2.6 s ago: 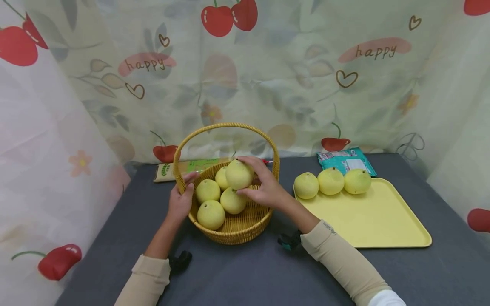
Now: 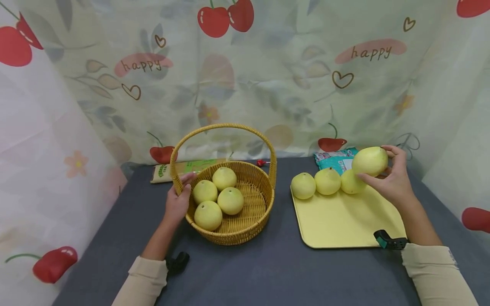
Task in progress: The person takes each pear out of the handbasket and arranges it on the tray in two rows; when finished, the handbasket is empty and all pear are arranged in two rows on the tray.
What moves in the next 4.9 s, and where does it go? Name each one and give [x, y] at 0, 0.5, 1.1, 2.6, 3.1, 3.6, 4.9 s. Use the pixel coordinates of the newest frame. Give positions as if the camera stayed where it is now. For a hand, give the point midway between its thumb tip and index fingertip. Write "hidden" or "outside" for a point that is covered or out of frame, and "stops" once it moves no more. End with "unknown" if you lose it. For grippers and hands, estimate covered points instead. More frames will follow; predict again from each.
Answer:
yellow-green pear: [370, 162] [374, 162] [383, 169] [381, 179] stops
right hand: [367, 159] [373, 159] [380, 166] [385, 175] [356, 163] [292, 186] [211, 211]

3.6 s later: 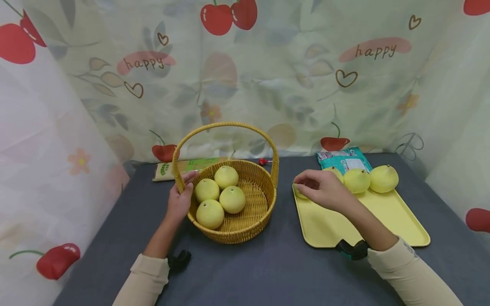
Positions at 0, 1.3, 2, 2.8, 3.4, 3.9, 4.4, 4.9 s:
yellow-green pear: [210, 214] [209, 213] [210, 214] [216, 211] [230, 207] [253, 205] [273, 208] [301, 198]
right hand: [294, 185] [213, 209] [211, 212] [216, 209] [230, 204] [253, 202] [273, 205] [299, 195]

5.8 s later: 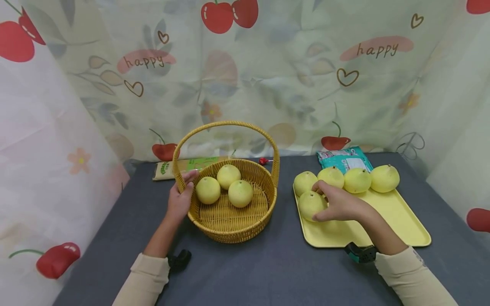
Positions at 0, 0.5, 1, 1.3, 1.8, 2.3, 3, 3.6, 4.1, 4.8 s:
right hand: [311, 204] [310, 202] [308, 199] [308, 197] [308, 197] [307, 192] [305, 198] [281, 192] [263, 189] [240, 190]

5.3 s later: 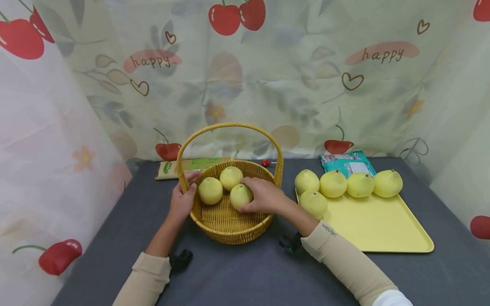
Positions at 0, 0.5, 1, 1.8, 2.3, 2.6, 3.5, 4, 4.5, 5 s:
yellow-green pear: [242, 197] [242, 197] [242, 197] [259, 202] [282, 206] [300, 203] [343, 189] [343, 199] [340, 204] [340, 204]
right hand: [239, 194] [239, 195] [239, 195] [256, 199] [279, 203] [297, 200] [335, 185] [337, 196] [334, 201] [334, 202]

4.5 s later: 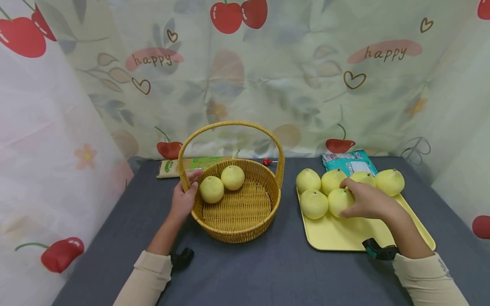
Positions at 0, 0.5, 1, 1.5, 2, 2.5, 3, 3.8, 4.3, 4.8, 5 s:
right hand: [336, 200] [335, 202] [335, 201] [340, 207] [338, 202] [308, 195] [265, 194] [215, 191] [209, 187] [212, 188] [215, 190]

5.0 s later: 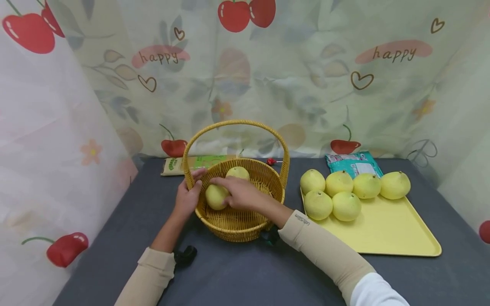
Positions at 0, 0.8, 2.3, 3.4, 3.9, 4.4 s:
yellow-green pear: [217, 196] [222, 206] [220, 213] [241, 207] [256, 203] [277, 200]
right hand: [219, 189] [221, 200] [216, 210] [235, 206] [250, 200] [269, 198]

